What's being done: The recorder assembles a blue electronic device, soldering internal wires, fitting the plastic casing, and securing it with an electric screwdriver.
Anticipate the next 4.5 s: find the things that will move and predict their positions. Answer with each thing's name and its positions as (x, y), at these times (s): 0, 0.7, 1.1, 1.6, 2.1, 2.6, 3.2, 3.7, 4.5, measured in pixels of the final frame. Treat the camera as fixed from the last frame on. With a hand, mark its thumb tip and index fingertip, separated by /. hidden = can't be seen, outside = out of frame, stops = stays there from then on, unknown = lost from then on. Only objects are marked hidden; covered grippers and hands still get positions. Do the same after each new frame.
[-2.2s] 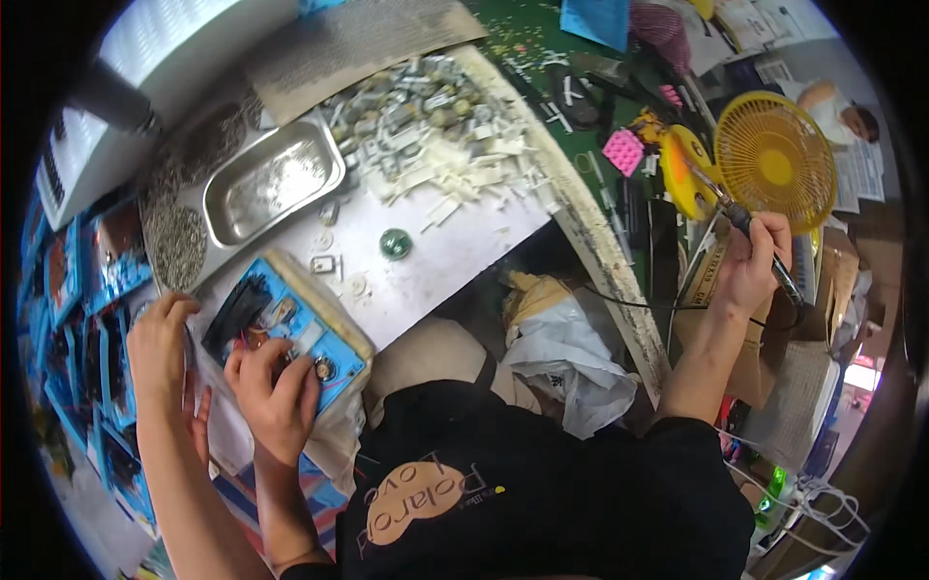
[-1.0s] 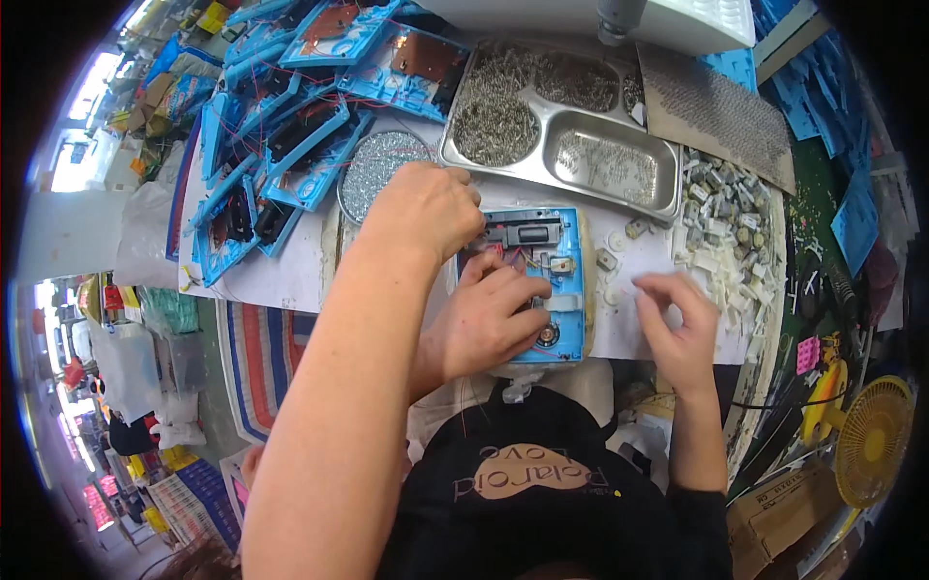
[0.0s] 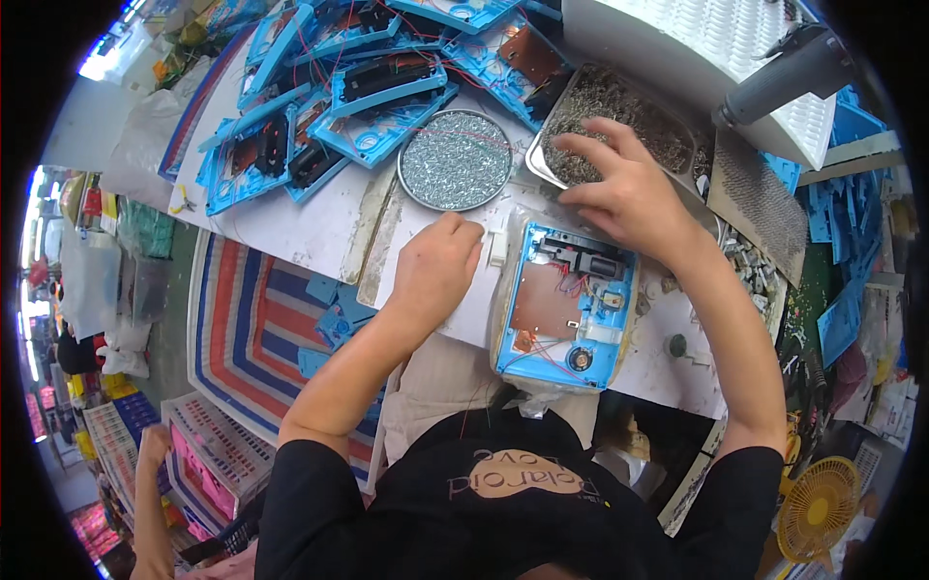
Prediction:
left hand: (478, 246)/(477, 234) (466, 242)/(462, 227) (474, 245)/(471, 230) (615, 215)/(618, 197) (604, 189)/(617, 173) (534, 342)/(545, 332) (555, 348)/(571, 335) (585, 317)/(605, 298) (586, 329)/(606, 302)
right hand: (588, 205)/(575, 197) (556, 216)/(560, 212) (570, 200)/(564, 193) (707, 286)/(711, 276) (698, 319)/(702, 310) (620, 349)/(629, 328) (627, 336)/(640, 321) (618, 303)/(635, 308) (630, 305)/(628, 308)

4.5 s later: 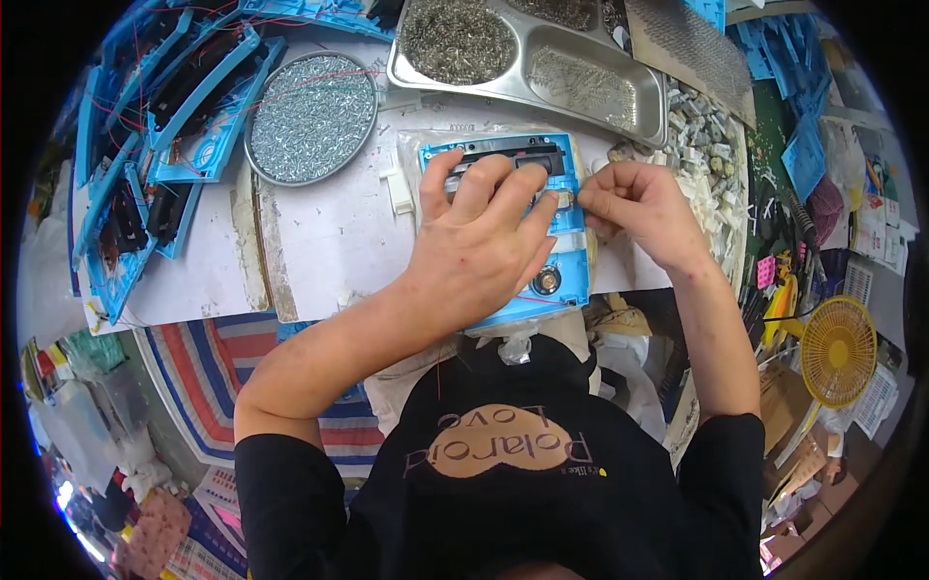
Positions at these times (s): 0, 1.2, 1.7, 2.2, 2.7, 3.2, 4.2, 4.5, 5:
blue device housing with circuit board: (505, 229) (544, 231) (552, 217) (534, 257) (534, 257) (534, 257) (534, 257) hidden hidden
blue plastic back cover: hidden hidden hidden (866, 194) (534, 123) (513, 216) (505, 221) (507, 231) (507, 231)
left hand: (539, 243)/(551, 204) (504, 190)/(506, 168) (512, 212)/(536, 160) (524, 132)/(531, 87) (516, 167)/(448, 88) (478, 244)/(432, 161) (341, 170)/(337, 151) (321, 134)/(310, 136) (337, 131)/(319, 149)
right hand: (580, 197)/(579, 200) (667, 138)/(664, 123) (757, 95)/(765, 96) (879, 270)/(888, 259) (626, 199)/(645, 129) (576, 271)/(581, 216) (583, 284)/(557, 237) (421, 133)/(424, 121) (331, 97)/(336, 88)

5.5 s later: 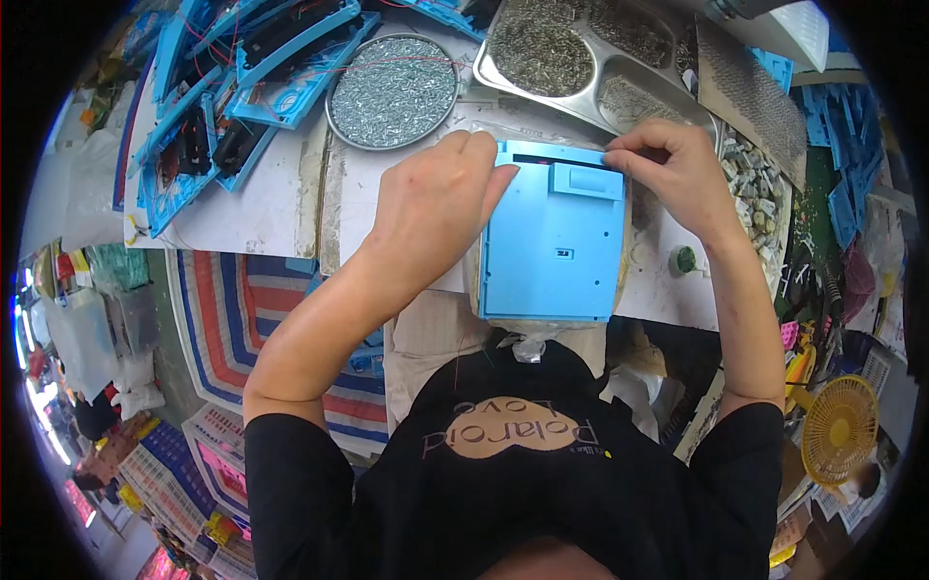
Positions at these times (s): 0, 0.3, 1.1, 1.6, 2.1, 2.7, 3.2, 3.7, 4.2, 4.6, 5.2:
gray electric screwdriver: (748, 6) (748, 6) hidden hidden hidden hidden hidden (821, 370) (807, 382) (757, 417) (724, 430)
left hand: (509, 172)/(480, 171) (506, 175)/(474, 169) (372, 93)/(362, 98) (581, 288)/(589, 277) (574, 297)/(593, 271) (388, 115)/(377, 115) (407, 133)/(403, 129) (555, 287)/(564, 278) (556, 278)/(569, 269) (563, 272)/(565, 266) (567, 276)/(567, 269)
right hand: (613, 158)/(614, 155) (612, 155)/(616, 150) (405, 48)/(406, 47) (655, 261)/(655, 251) (654, 256)/(642, 242) (609, 245)/(609, 226) unknown

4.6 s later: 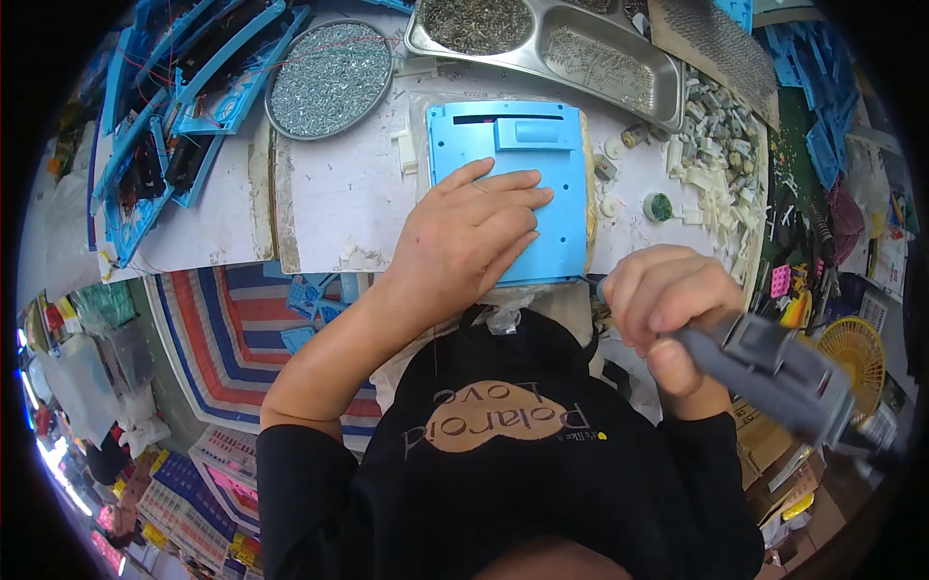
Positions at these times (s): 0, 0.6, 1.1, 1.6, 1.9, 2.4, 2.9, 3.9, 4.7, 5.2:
blue plastic back cover: (508, 194) (508, 191) (509, 186) (514, 188) (512, 184) (481, 191) stops
gray electric screwdriver: (762, 370) (721, 385) (762, 265) (737, 62) (774, 84) (660, 81) outside (521, 46) (438, 230) (544, 329)
left hand: (527, 233)/(527, 227) (532, 237)/(531, 230) (527, 239)/(533, 226) (531, 245)/(545, 222) (521, 232)/(526, 217) (457, 201)/(453, 186) (351, 94)/(338, 102) (425, 195)/(416, 183) (428, 245)/(424, 235) (419, 250)/(397, 258)
right hand: (640, 362)/(664, 331) (597, 344)/(615, 313) (612, 245)/(634, 218) (608, 77)/(621, 68) (771, 138)/(734, 48) (641, 182)/(585, 88) (414, 39)/(429, 27) (569, 140)/(457, 31) (388, 299)/(381, 192) (374, 313)/(416, 269)

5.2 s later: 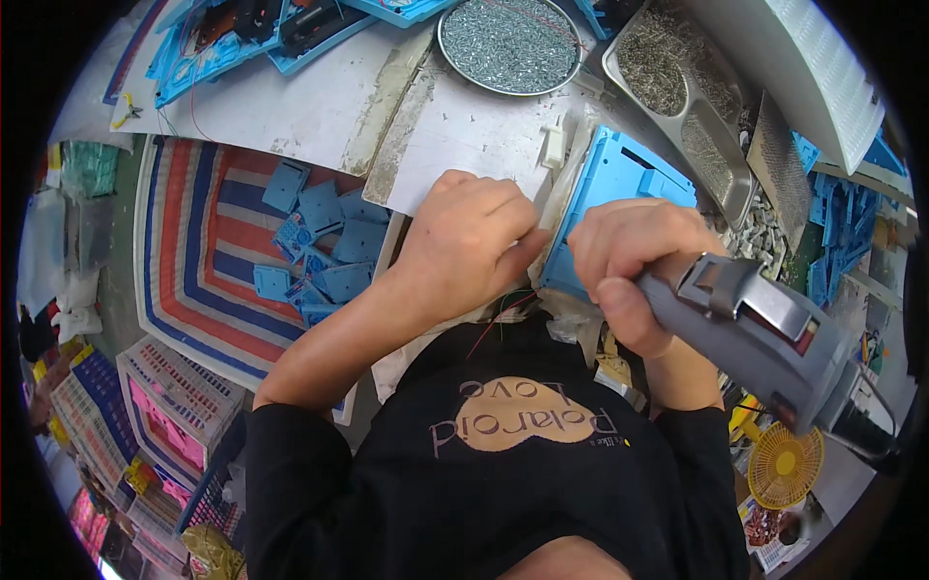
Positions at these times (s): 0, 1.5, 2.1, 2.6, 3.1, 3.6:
blue plastic back cover: (617, 206) (631, 226) (630, 226) (278, 205) hidden hidden
gray electric screwdriver: (748, 336) (824, 336) (813, 355) (867, 363) (861, 251) (862, 214)
left hand: (534, 238)/(520, 237) (617, 265)/(651, 249) (621, 253)/(649, 231) (259, 238)/(245, 235) (199, 137)/(185, 133) unknown
right hand: (588, 283)/(621, 261) (793, 309)/(794, 277) (763, 331)/(759, 306) (851, 333)/(852, 309) (824, 228)/(828, 190) (822, 215)/(842, 178)

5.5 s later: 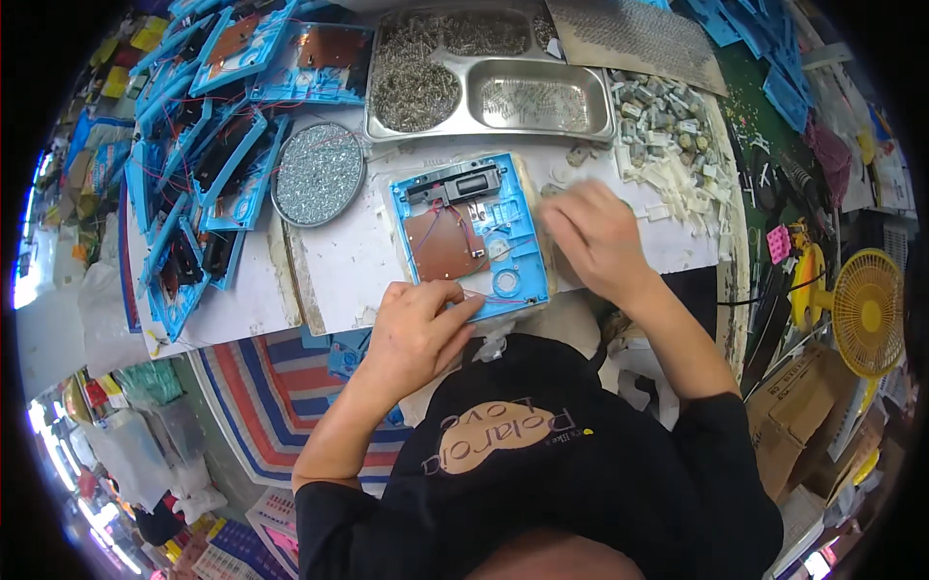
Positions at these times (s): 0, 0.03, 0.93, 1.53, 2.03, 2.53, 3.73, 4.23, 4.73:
blue device housing with circuit board: (469, 236) (468, 237) (475, 242) (479, 238) (492, 236) (488, 224) stops
small round black speaker: hidden hidden hidden hidden outside hidden (513, 271) stops
white plastic part with stem: (385, 222) (385, 222) (385, 222) (385, 222) (385, 222) (385, 222) (385, 222) (483, 246) (599, 281)
left hand: (466, 334)/(478, 302) (467, 335)/(479, 302) (464, 376)/(461, 365) (447, 331)/(448, 318) (456, 328)/(458, 312) (452, 319)/(453, 302) (447, 323)/(448, 304) (406, 327)/(406, 310) (509, 110)/(500, 103)
right hand: (540, 230)/(547, 206) (553, 245)/(555, 234) (457, 339)/(450, 314) outside outside unknown

